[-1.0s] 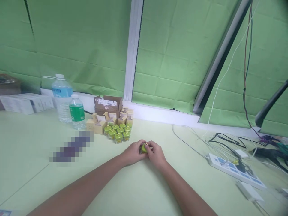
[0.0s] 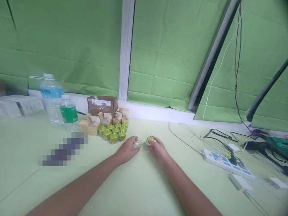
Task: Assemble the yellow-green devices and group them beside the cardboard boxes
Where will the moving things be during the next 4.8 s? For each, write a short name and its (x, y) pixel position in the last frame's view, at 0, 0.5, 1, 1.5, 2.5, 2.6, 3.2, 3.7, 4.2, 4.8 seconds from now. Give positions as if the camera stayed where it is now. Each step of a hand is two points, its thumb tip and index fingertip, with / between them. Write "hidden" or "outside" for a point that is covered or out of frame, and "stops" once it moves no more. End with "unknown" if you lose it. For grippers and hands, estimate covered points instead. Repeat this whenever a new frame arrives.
yellow-green square cap: (151, 140) (145, 141) (140, 144) (140, 144) (142, 144) (140, 144) (139, 140) (139, 139) (142, 140) (141, 139)
small white insert: (149, 143) (146, 144) (143, 142) (143, 143) (147, 140) (146, 140) (151, 140) (151, 145) hidden hidden
left hand: (139, 147)/(139, 138) (140, 149)/(145, 137) (140, 148)/(145, 138) (140, 148)/(145, 136) (138, 149)/(146, 137) (139, 149)/(145, 137) (139, 145)/(142, 135) (140, 144)/(141, 135) (144, 145)/(143, 135) (143, 142)/(141, 135)
right hand: (148, 141)/(151, 138) (145, 143)/(146, 140) (141, 145)/(141, 140) (141, 144)/(144, 142) (145, 142)/(147, 139) (145, 141)/(147, 139) (150, 143)/(151, 138) (151, 147)/(150, 140) (147, 138)/(145, 140) (144, 141)/(144, 141)

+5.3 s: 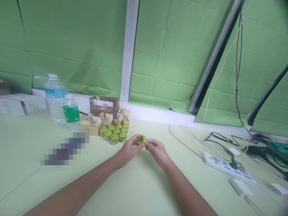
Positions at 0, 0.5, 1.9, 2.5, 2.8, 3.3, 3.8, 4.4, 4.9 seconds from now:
yellow-green square cap: (142, 140) (145, 140) (149, 139) (147, 141) (157, 138) (149, 151) (148, 155) stops
left hand: (144, 145)/(144, 138) (144, 146)/(145, 135) (142, 143)/(144, 138) (142, 144)/(143, 147) (139, 140)/(139, 143) (136, 142)/(136, 146) (137, 142)/(137, 145) (137, 142)/(137, 144) (141, 147)/(142, 145)
right hand: (146, 143)/(145, 142) (149, 138)/(146, 139) (148, 139)/(148, 138) (142, 144)/(147, 139) (153, 135)/(155, 133) (149, 143)/(148, 140) (147, 149)/(144, 147) (149, 149)/(148, 151) (147, 147)/(143, 148)

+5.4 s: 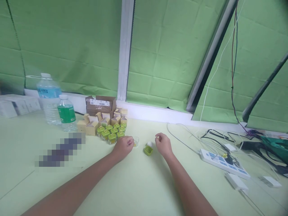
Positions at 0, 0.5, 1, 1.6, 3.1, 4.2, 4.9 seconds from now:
yellow-green square cap: (148, 151) (148, 151) (148, 151) (145, 150) (139, 150) (138, 149) (141, 144)
left hand: (133, 141)/(126, 145) (136, 151)/(132, 152) (138, 151)/(139, 149) (143, 158)/(144, 148) (139, 155)/(146, 150) (139, 154)/(145, 149) (141, 149)/(145, 140)
right hand: (157, 139)/(155, 137) (158, 141)/(157, 142) (158, 147)/(157, 145) (151, 154)/(150, 154) (143, 152)/(140, 153) (143, 150)/(139, 152) (141, 143)/(141, 143)

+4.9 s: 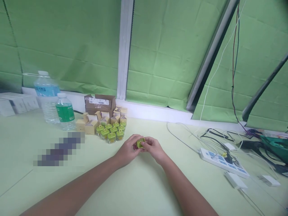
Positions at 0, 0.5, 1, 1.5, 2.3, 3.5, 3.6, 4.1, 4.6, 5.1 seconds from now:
left hand: (141, 148)/(145, 139) (140, 141)/(141, 143) (140, 140)/(140, 144) (142, 143)/(142, 145) (139, 144)/(138, 146) (140, 151)/(143, 146) (140, 150)/(142, 145) (140, 149)/(141, 143) stops
right hand: (141, 142)/(140, 142) (143, 142)/(141, 141) (142, 142)/(142, 140) (142, 142)/(144, 142) (140, 144)/(142, 144) (141, 149)/(140, 150) (146, 145)/(144, 145) (149, 146)/(148, 142) (146, 139)/(149, 137) (149, 134)/(147, 137)

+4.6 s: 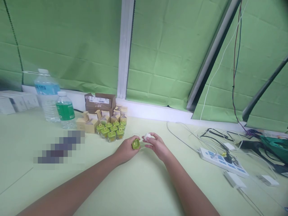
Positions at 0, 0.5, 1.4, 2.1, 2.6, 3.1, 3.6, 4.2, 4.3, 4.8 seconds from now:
small white insert: (148, 137) (147, 136) (139, 143) (138, 146) (136, 146) (141, 140) (140, 141) (138, 141) stops
left hand: (139, 147)/(140, 142) (139, 148)/(140, 142) (139, 147)/(140, 144) (137, 151)/(138, 149) (137, 151)/(139, 148) (139, 139)/(141, 142) stops
right hand: (146, 138)/(149, 136) (149, 133)/(147, 136) (137, 146)/(138, 142) (137, 150)/(138, 146) (137, 150)/(136, 146) (140, 142)/(142, 140) (139, 143)/(141, 140) (138, 143)/(138, 140) stops

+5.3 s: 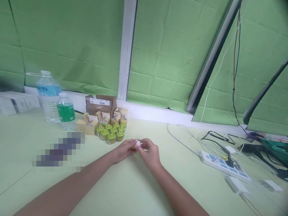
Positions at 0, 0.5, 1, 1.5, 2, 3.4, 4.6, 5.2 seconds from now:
yellow-green square cap: (135, 147) (136, 146) (139, 140) (139, 147) (149, 142) (140, 146) (118, 142) (118, 141)
small white insert: (138, 144) (139, 143) (141, 143) (144, 143) (146, 144) hidden hidden hidden
clear plastic cup: hidden hidden hidden hidden (136, 142) (138, 149) (117, 146) (118, 146)
small yellow ring piece: hidden hidden (135, 138) hidden hidden hidden (118, 138) (119, 138)
right hand: (137, 146)/(139, 143) (138, 145)/(141, 142) (140, 145)/(143, 139) (142, 144)/(142, 146) (151, 140)/(150, 141) (143, 142)/(143, 145) (122, 135)/(121, 135) (142, 147)/(143, 151)

